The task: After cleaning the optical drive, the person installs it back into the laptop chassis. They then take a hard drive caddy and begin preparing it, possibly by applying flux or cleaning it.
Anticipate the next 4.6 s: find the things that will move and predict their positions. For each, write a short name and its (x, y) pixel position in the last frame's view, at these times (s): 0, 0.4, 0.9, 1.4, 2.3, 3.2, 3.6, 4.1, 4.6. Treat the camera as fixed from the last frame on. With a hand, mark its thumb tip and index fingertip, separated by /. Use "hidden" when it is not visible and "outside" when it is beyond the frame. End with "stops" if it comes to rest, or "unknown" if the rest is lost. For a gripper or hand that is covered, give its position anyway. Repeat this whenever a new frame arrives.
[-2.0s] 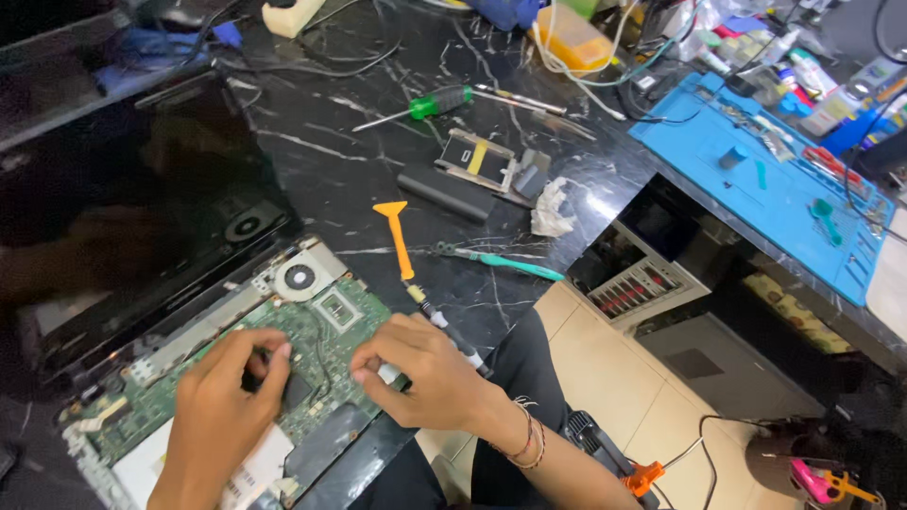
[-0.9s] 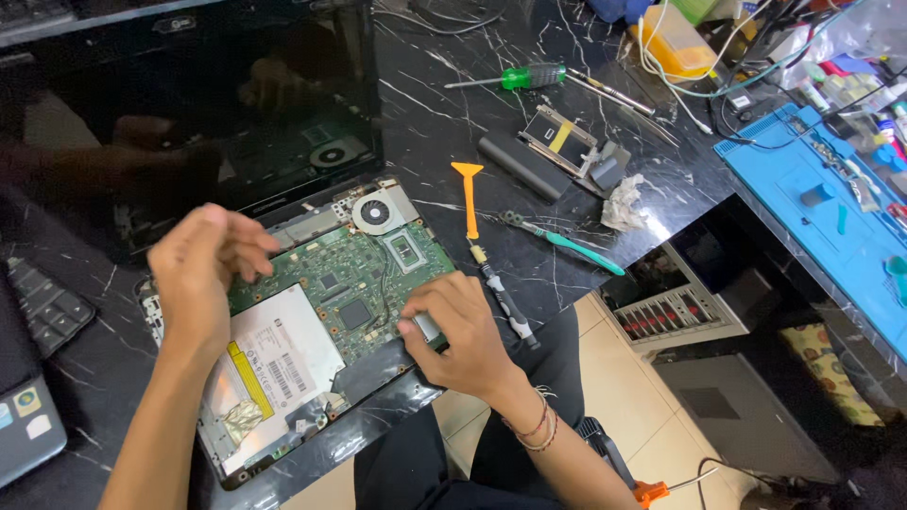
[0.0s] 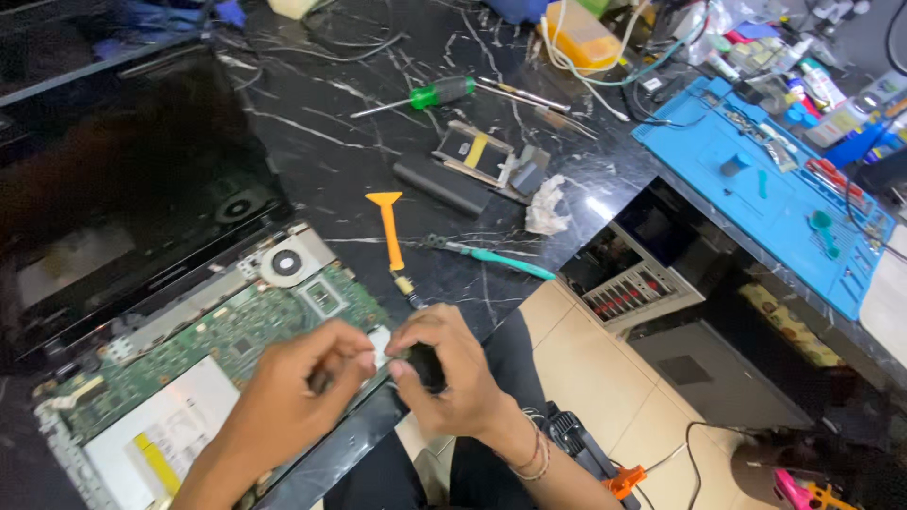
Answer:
black metal hard drive caddy with yellow tape: (475, 152) (475, 152) (475, 152) (480, 156) (505, 207) (499, 190) (500, 192) (513, 185) (489, 234)
2.5-inch hard drive with white label and green board: hidden hidden hidden hidden (489, 150) (489, 150) (484, 146) (443, 167) (434, 279)
left hand: (369, 363)/(368, 364) (474, 290)/(464, 302) (465, 218)/(475, 212) (458, 182)/(469, 182) (470, 184)/(476, 157) (463, 184)/(485, 139) (468, 183)/(488, 143) (426, 204)/(439, 152) (414, 320)/(426, 246)
right hand: (397, 360)/(396, 350) (501, 274)/(503, 270) (501, 227)/(504, 226) (492, 213)/(497, 210) (540, 233)/(531, 217) (522, 206)/(518, 203) (526, 210)/(525, 205) (538, 208)/(537, 201) (522, 252)/(518, 249)

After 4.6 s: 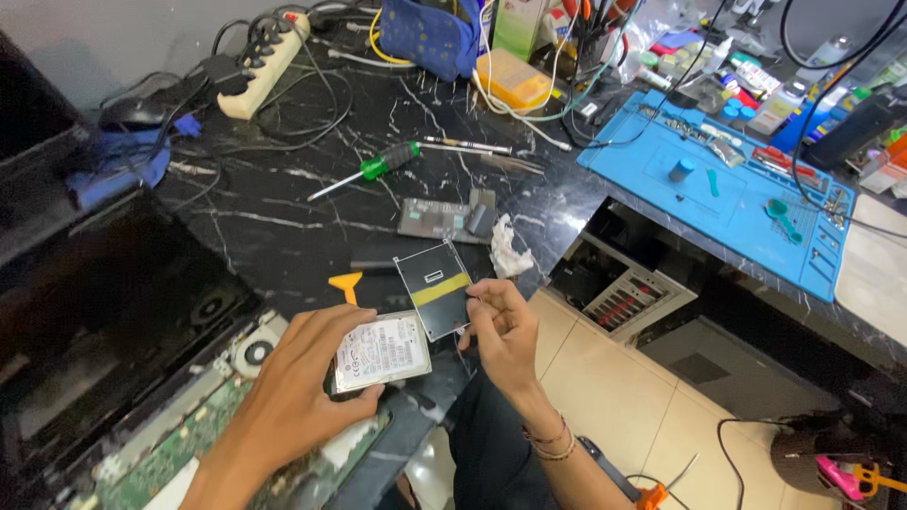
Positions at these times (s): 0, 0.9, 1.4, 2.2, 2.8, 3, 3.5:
black metal hard drive caddy with yellow tape: (439, 289) (368, 412) (357, 468) (344, 480) (331, 498) stops
2.5-inch hard drive with white label and green board: (381, 350) (309, 477) (286, 451) (284, 446) (285, 443) stops
left hand: (375, 388)/(377, 315) (310, 482)/(328, 445) (291, 416)/(297, 449) (283, 424)/(294, 356) (286, 416)/(298, 355) (291, 414)/(298, 360) (297, 418)/(304, 365)
right hand: (473, 301)/(468, 299) (409, 423)/(411, 402) (397, 438)/(380, 415) (367, 467)/(383, 412) (361, 477)/(354, 410) (361, 490)/(356, 407) outside/(356, 405)

